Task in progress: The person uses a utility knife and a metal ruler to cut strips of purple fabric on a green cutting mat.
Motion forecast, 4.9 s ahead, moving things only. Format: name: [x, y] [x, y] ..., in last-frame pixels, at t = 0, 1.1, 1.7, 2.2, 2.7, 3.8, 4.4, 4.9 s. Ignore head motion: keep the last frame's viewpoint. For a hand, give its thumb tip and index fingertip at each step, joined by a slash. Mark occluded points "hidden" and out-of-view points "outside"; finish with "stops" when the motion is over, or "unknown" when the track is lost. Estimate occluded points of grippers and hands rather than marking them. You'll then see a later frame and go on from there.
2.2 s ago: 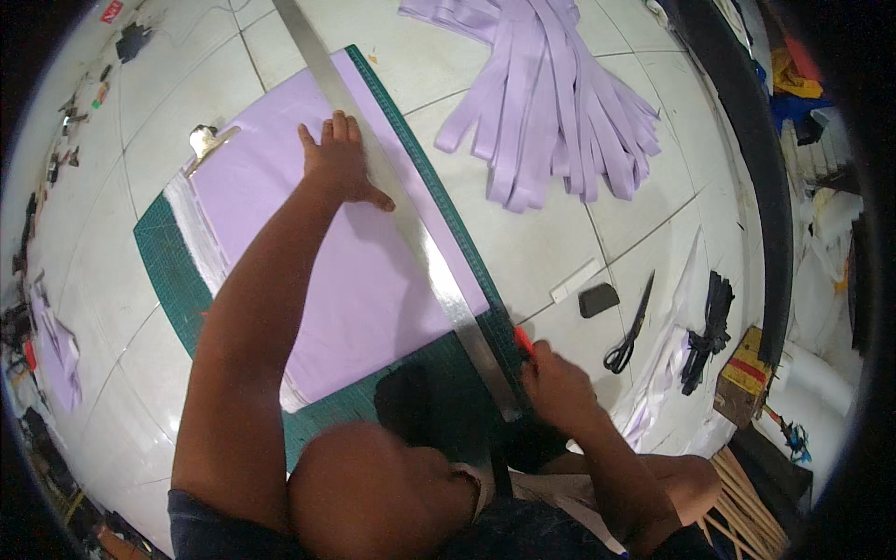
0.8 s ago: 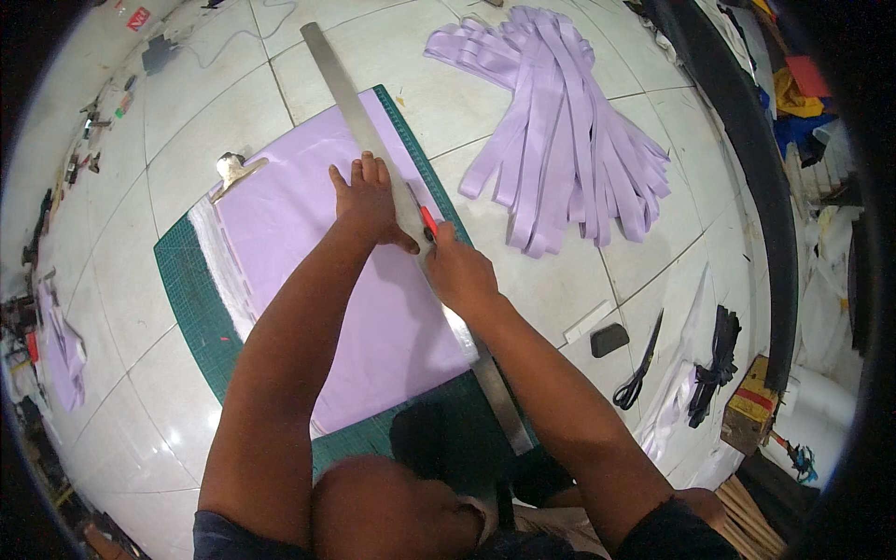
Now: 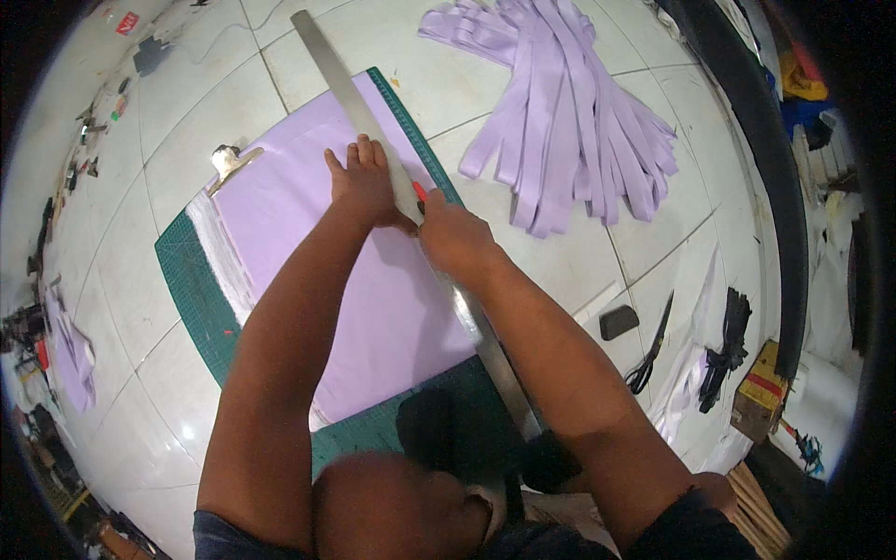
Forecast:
red utility knife: [420, 195] [504, 273] [373, 101] [381, 116] [445, 221] [369, 101] [416, 182] [496, 221]
left hand: [411, 234]/[373, 142] [371, 162]/[338, 97] [374, 170]/[345, 97] [380, 177]/[350, 95] [381, 176]/[347, 94] stops
right hand: [435, 229]/[443, 220] [505, 301]/[515, 290] [377, 129]/[390, 116] [391, 139]/[397, 130] [460, 252]/[472, 241] [376, 128]/[387, 116] [430, 211]/[437, 201] [485, 257]/[498, 249]

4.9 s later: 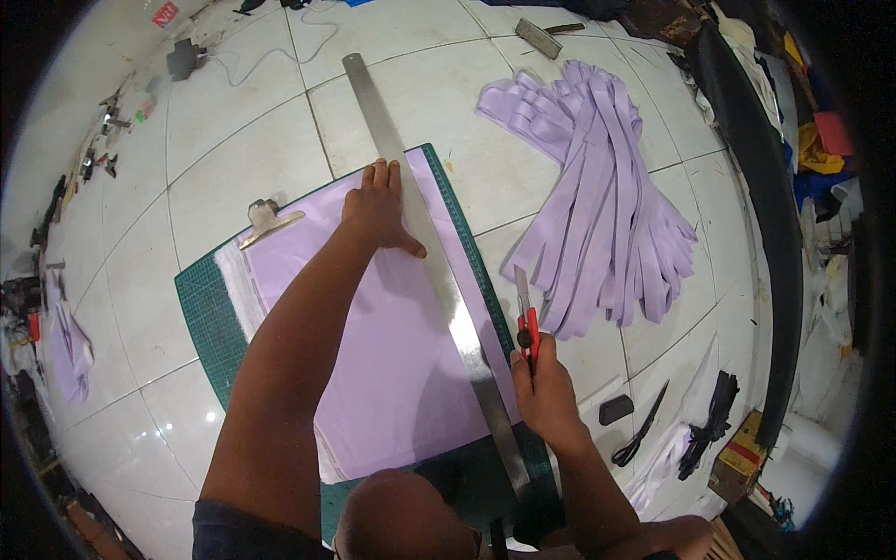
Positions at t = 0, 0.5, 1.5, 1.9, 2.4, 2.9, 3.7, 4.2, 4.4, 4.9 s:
red utility knife: [528, 328] [535, 394] [416, 182] [415, 176] [492, 354] [529, 417] [516, 453] [502, 449] [494, 456] [497, 455]
long metal ruler: [434, 260] [435, 276] [437, 269] [437, 269] [437, 269] [448, 283] [464, 310] [454, 299] [441, 308] [443, 307]
purple fabric strip: [459, 260] [459, 260] [459, 260] [459, 260] [459, 260] [453, 273] [469, 285] stops
left hand: [414, 257]/[389, 164] [416, 163]/[400, 144] [411, 233]/[392, 160] [413, 235]/[392, 158] [411, 235]/[388, 156] [410, 158]/[399, 143] [419, 162]/[398, 133] [390, 191]/[374, 164] [384, 193]/[370, 162] [386, 202]/[377, 172]
right hand: [514, 361]/[525, 351] [525, 416]/[536, 404] [419, 213]/[431, 205] [425, 206]/[433, 195] [498, 380]/[510, 369] [523, 436]/[533, 425] [494, 472]/[518, 455] [490, 466]/[507, 458] stops

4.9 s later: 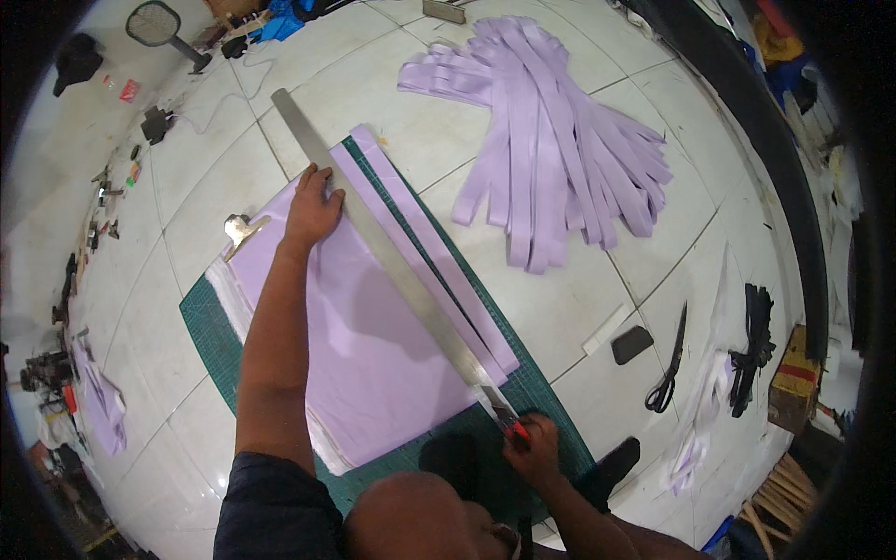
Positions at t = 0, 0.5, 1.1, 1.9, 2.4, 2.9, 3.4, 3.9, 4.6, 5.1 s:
red utility knife: [510, 423] [609, 356] [607, 320] [571, 354] [564, 352] [564, 351] [560, 294] [408, 111] [399, 118] [398, 120]
long metal ruler: [389, 262] [405, 291] [408, 296] [411, 293] [409, 293] [409, 293] [390, 268] [368, 231] [366, 224] [372, 230]
white measuring card: [606, 329] [606, 329] [583, 336] [527, 371] [522, 372] [523, 373] [503, 318] [365, 139] [361, 146] [363, 148]
left hand: [337, 193]/[325, 170] [350, 222]/[322, 172] [342, 227]/[319, 168] [346, 231]/[318, 167] [348, 232]/[318, 166] [349, 232]/[320, 166] [336, 193]/[323, 173] stops
right hand: [506, 440]/[519, 429] [592, 365]/[609, 352] [586, 328]/[617, 312] [543, 366]/[559, 351] [538, 365]/[554, 350] [537, 366]/[554, 352] [530, 308]/[544, 298] [386, 126]/[401, 124] [377, 134]/[395, 131] [378, 135]/[395, 134]

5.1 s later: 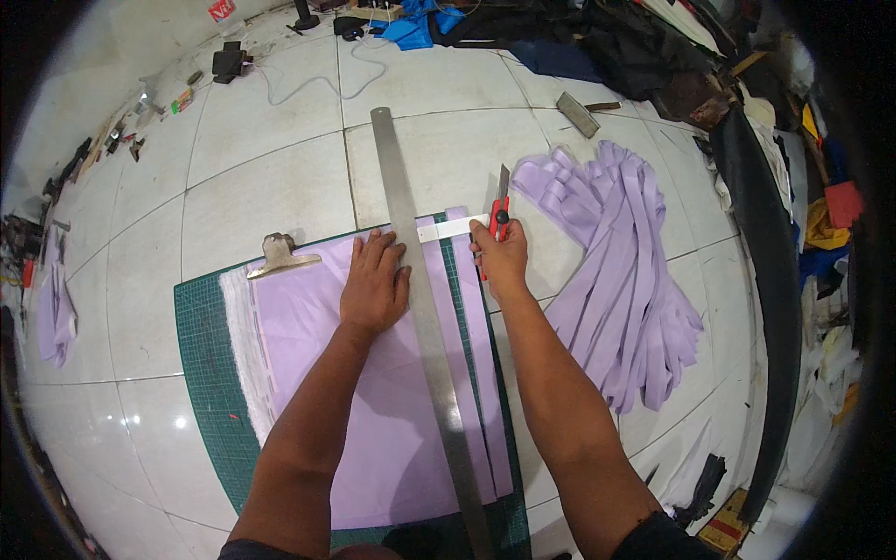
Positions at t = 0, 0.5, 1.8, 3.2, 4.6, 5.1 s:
red utility knife: [500, 217] [553, 321] [549, 476] [593, 501] [591, 507] [581, 493]
long metal ruler: [425, 324] [426, 335] [450, 421] stops
white measuring card: [452, 228] [494, 345] [518, 507] [542, 516] stops
right hand: [473, 223]/[488, 229] [530, 324]/[535, 315] [526, 482]/[537, 472] [584, 510]/[578, 508] [585, 517]/[599, 505] [569, 509]/[582, 491]

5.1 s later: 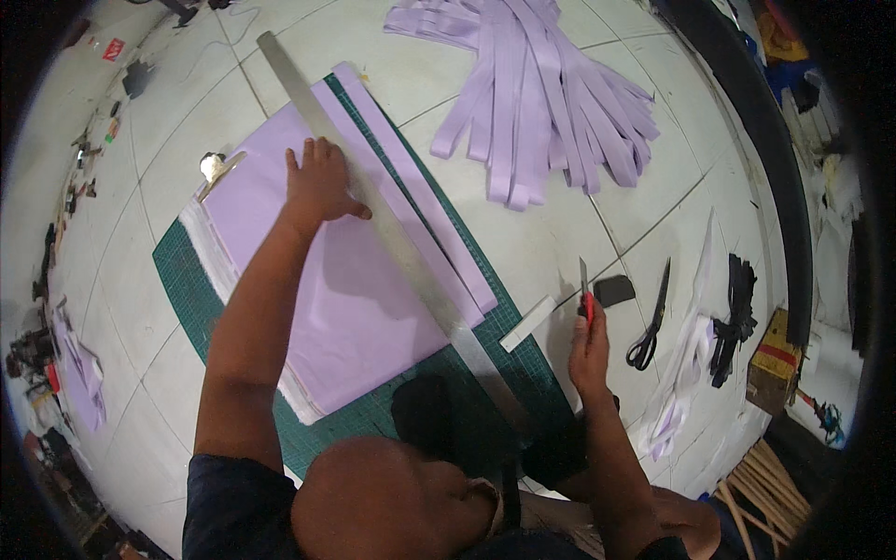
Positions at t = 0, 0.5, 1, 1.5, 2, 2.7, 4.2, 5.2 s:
red utility knife: [587, 300] [410, 225] [389, 204] [436, 273] [503, 363] [391, 200] [406, 210] [509, 372]
left hand: [360, 216]/[334, 152] [385, 257]/[344, 172] stops
right hand: [579, 322]/[587, 299] [423, 256]/[431, 242] [397, 236]/[409, 219] [448, 302]/[457, 288] [514, 388]/[523, 380] [397, 232]/[409, 218] [413, 241]/[427, 230] [515, 398]/[528, 387]

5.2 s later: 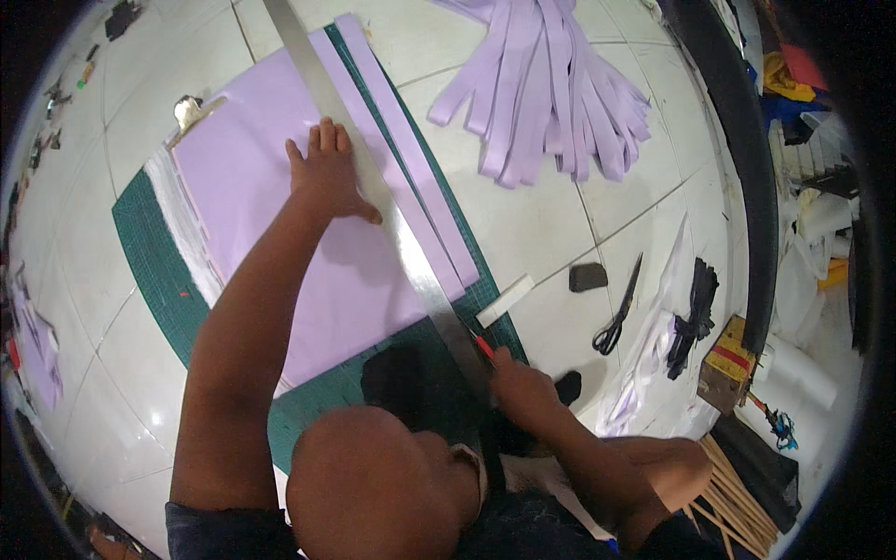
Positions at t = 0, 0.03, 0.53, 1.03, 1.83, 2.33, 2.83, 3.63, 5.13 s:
red utility knife: [484, 347] [484, 348] [464, 226] [335, 58] [348, 103] [414, 184] [323, 55] [389, 167] [325, 53]
left hand: [368, 223]/[336, 127] [367, 224]/[334, 129] [322, 129]/[298, 56] [325, 136]/[302, 54] stops
right hand: [490, 374]/[503, 364] [491, 375]/[504, 365] [462, 258]/[476, 249] [340, 86]/[354, 74] [360, 133]/[369, 119] [422, 211]/[436, 202] [329, 80]/[341, 71] [400, 198]/[409, 184] [330, 79]/[343, 67]

